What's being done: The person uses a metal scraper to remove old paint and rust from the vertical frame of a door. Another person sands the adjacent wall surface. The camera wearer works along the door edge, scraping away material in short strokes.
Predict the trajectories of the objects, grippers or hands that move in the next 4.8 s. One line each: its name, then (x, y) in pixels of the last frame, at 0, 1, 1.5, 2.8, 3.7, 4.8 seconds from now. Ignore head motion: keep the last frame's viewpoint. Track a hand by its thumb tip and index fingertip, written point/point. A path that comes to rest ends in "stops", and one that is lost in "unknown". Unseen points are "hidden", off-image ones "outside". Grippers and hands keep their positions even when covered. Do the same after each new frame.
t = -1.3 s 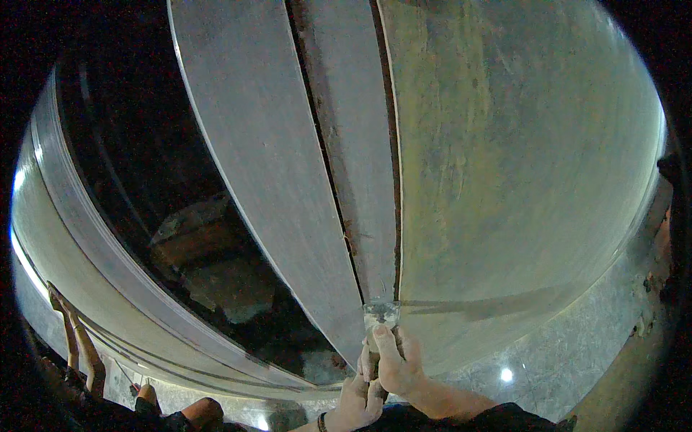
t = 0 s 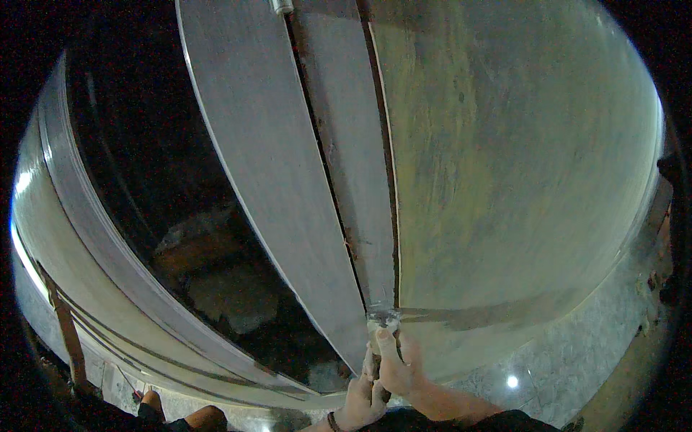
metal paint scraper: (382, 330) (403, 331) (405, 337) (394, 324) (416, 302) (427, 379)
left hand: (377, 383)/(371, 354) (408, 372)/(395, 341) (405, 384)/(401, 357) (387, 382)/(375, 347) (401, 356)/(406, 346) (385, 409)/(386, 405)
right hand: (377, 328)/(367, 338) (399, 323)/(386, 336) (401, 349)/(390, 358) (389, 341)/(378, 369) (407, 312)/(399, 335) (420, 396)/(419, 392)

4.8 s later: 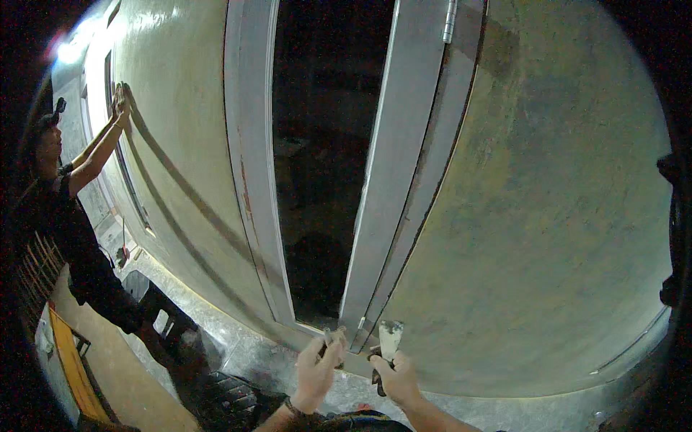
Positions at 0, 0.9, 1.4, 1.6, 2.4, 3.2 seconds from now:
metal paint scraper: (387, 349) (529, 262) (537, 288) (540, 288) (524, 280) (529, 285)
small folded piece of sandpaper: (330, 340) (390, 179) (403, 170) (402, 188) (386, 251) (422, 195)
left hand: (338, 346)/(342, 345) (398, 177)/(392, 172) (406, 177)/(402, 173) (406, 187)/(403, 183) (391, 239)/(389, 233) (429, 185)/(429, 177)
right hand: (372, 358)/(373, 358) (514, 264)/(500, 253) (515, 288)/(512, 270) (523, 290)/(519, 273) (507, 276)/(499, 263) (521, 298)/(509, 274)

